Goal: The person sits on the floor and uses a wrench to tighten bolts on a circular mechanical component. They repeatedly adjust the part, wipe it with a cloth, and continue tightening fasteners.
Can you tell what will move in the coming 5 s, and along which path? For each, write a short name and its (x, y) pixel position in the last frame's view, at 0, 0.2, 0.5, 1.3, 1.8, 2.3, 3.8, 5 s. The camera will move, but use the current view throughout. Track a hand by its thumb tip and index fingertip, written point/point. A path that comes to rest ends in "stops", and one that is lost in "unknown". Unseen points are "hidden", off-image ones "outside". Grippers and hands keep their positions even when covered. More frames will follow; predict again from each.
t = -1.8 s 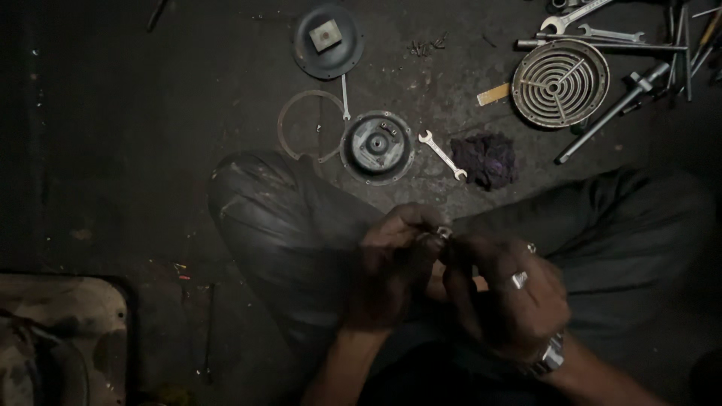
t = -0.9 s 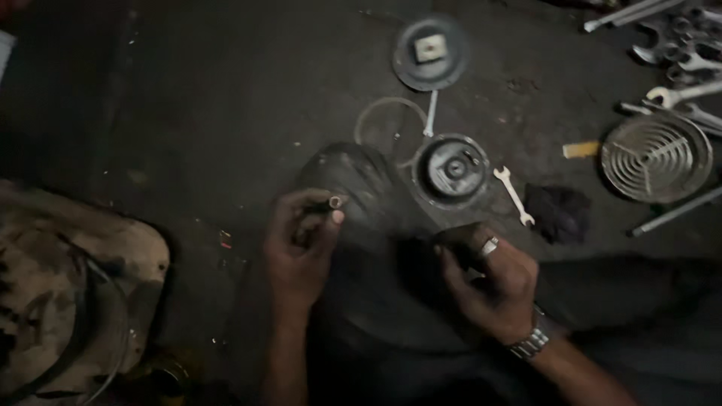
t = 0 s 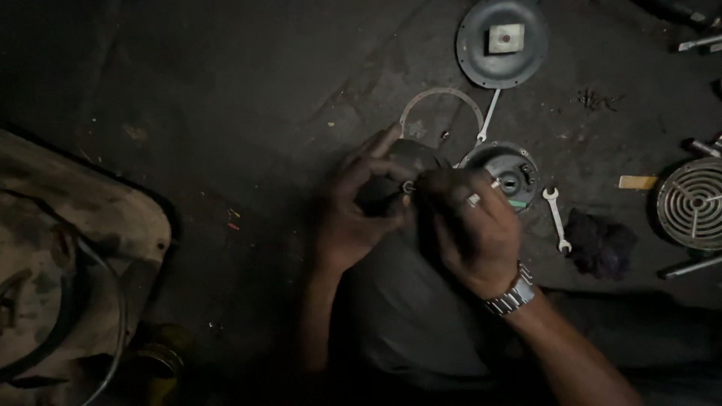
small metal nut: (407, 187) (405, 187) (405, 185) (408, 184) (408, 186) (407, 186) (406, 186) (417, 118)
thin green-handled tool: (514, 204) (511, 210) (510, 212) (510, 216) (510, 218) (507, 217) (508, 216) (480, 225)
left hand: (408, 205)/(404, 173) (408, 200)/(401, 171) (411, 196)/(402, 166) (416, 196)/(405, 168) (414, 197)/(404, 169) (412, 196)/(405, 169) (410, 195)/(405, 172) (392, 148)/(394, 133)
right hand: (439, 206)/(436, 180) (434, 217)/(431, 177) (428, 216)/(432, 177) (422, 207)/(440, 179) (420, 202)/(427, 186) (429, 212)/(427, 189) (427, 207)/(425, 184) (485, 193)/(491, 186)

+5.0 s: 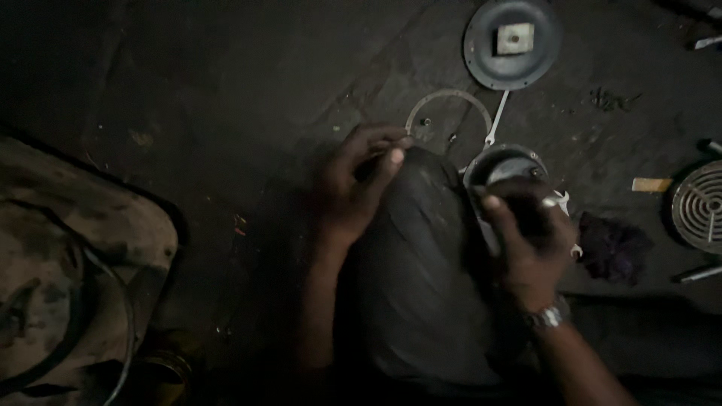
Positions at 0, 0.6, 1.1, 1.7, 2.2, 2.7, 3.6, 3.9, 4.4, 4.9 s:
small metal nut: (425, 122) (435, 120) (409, 175) (432, 173) (429, 178) (430, 182) stops
thin green-handled tool: (487, 231) (570, 266) (550, 262) (457, 192) (491, 205) hidden hidden hidden hidden (526, 233)
left hand: (399, 153)/(401, 137) (429, 124)/(439, 114) (411, 187)/(396, 164) (428, 203)/(425, 164) (432, 194)/(427, 164) (428, 198)/(423, 172) (429, 201)/(421, 176) (429, 201)/(416, 179) (429, 204)/(432, 177) (428, 204)/(429, 177)
right hand: (493, 199)/(500, 192) (573, 237)/(575, 229) (553, 233)/(554, 227) (475, 199)/(479, 189) (464, 189)/(470, 176) (448, 199)/(460, 180) (445, 208)/(451, 186) (447, 210)/(458, 189) (447, 211)/(462, 197) (446, 210)/(455, 189)

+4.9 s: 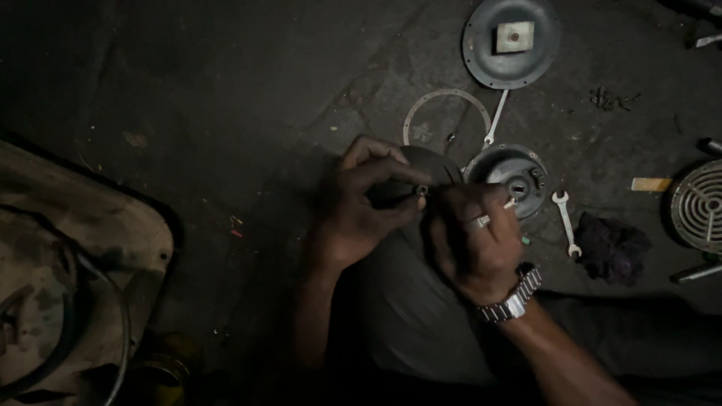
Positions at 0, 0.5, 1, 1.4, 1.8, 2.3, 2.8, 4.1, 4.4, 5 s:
thin green-handled tool: (525, 239) (527, 244) hidden hidden hidden (529, 222) (532, 215) (527, 216) stops
left hand: (422, 208)/(423, 181) (425, 207)/(424, 179) (424, 206)/(423, 179) (409, 204)/(417, 182) (413, 207)/(399, 180) (421, 213)/(412, 182) (424, 206)/(415, 182) (421, 206)/(414, 183) stops
right hand: (442, 214)/(450, 192) (437, 211)/(448, 194) (440, 205)/(446, 190) (452, 209)/(458, 198) (449, 214)/(452, 196) (454, 224)/(447, 196) (445, 218)/(451, 188) (446, 217)/(459, 207) (449, 214)/(448, 188) (452, 211)/(449, 189)

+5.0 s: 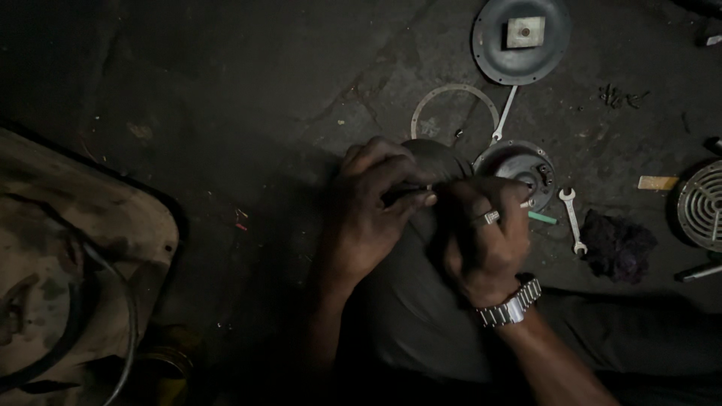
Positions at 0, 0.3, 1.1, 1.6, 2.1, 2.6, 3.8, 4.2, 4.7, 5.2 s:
left hand: (436, 198)/(416, 174) (433, 200)/(414, 174) (432, 201)/(418, 177) (428, 207)/(418, 180) (426, 201)/(425, 176) (425, 199)/(418, 177) (432, 191)/(429, 173) stops
right hand: (460, 205)/(458, 182) (456, 208)/(455, 184) (458, 207)/(458, 183) (455, 212)/(450, 190) (453, 207)/(451, 187) (456, 208)/(454, 188) (450, 211)/(454, 187) (447, 207)/(453, 183) stops

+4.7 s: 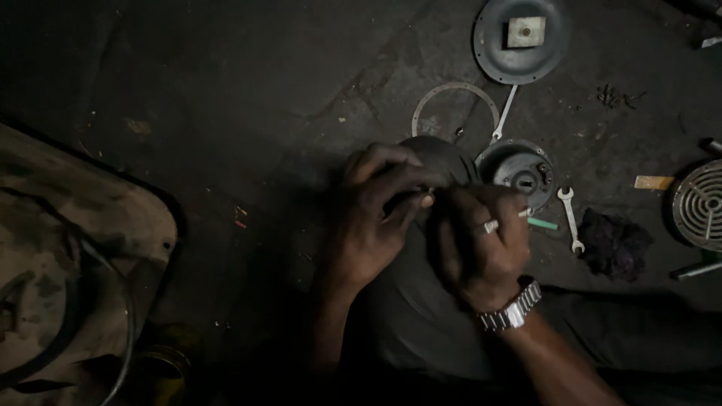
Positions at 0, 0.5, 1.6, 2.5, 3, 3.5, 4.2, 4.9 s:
small metal nut: (430, 192) (430, 191) (431, 193) (428, 202) (430, 201) (431, 205) (428, 208) (566, 208)
thin green-handled tool: (541, 223) (541, 224) (542, 223) (538, 221) (538, 219) (453, 201) (478, 215) hidden
left hand: (430, 197)/(435, 175) (434, 195)/(435, 175) (430, 199)/(430, 178) (431, 215)/(421, 180) (437, 214)/(421, 180) (446, 219)/(435, 166) (437, 216)/(429, 195) (578, 211)/(573, 190)
right hand: (447, 211)/(453, 189) (446, 210)/(456, 187) (452, 211)/(457, 189) (455, 210)/(462, 199) (455, 209)/(454, 193) (471, 205)/(472, 195) (491, 222)/(499, 215) (630, 243)/(643, 232)

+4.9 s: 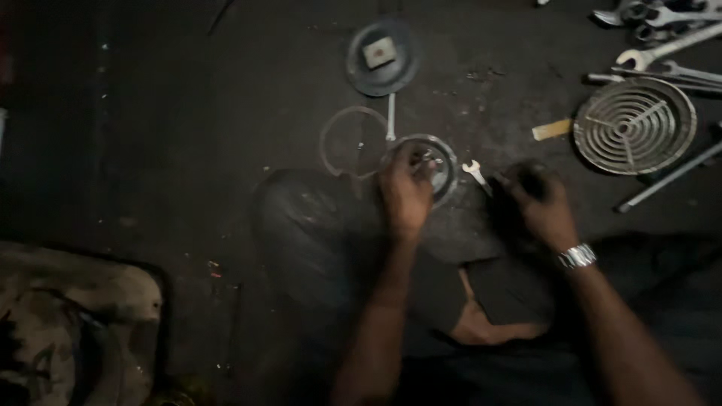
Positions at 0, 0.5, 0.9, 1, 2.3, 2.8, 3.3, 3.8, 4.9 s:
small metal nut: (432, 165) (421, 160) (419, 159) (419, 159) (475, 138) (477, 134) hidden hidden hidden
thin green-handled tool: hidden hidden hidden hidden hidden (543, 181) (528, 187) (522, 198) hidden
round metal horn housing: (422, 170) (422, 170) (422, 170) (422, 170) (439, 167) (438, 168) (442, 165) stops
left hand: (433, 162)/(422, 147) (423, 165)/(417, 153) (418, 164)/(417, 156) (419, 165)/(417, 156) (435, 175)/(443, 159) (436, 170)/(440, 163) (429, 169)/(437, 168) (430, 165)/(436, 161) (430, 162)/(434, 157)
right hand: (508, 180)/(518, 168) (507, 167)/(507, 163) (489, 177)/(496, 160) (485, 178)/(493, 160) (504, 148)/(512, 143) (475, 143)/(476, 130) (462, 176)/(455, 163) (453, 173)/(460, 156) (461, 187)/(448, 159)

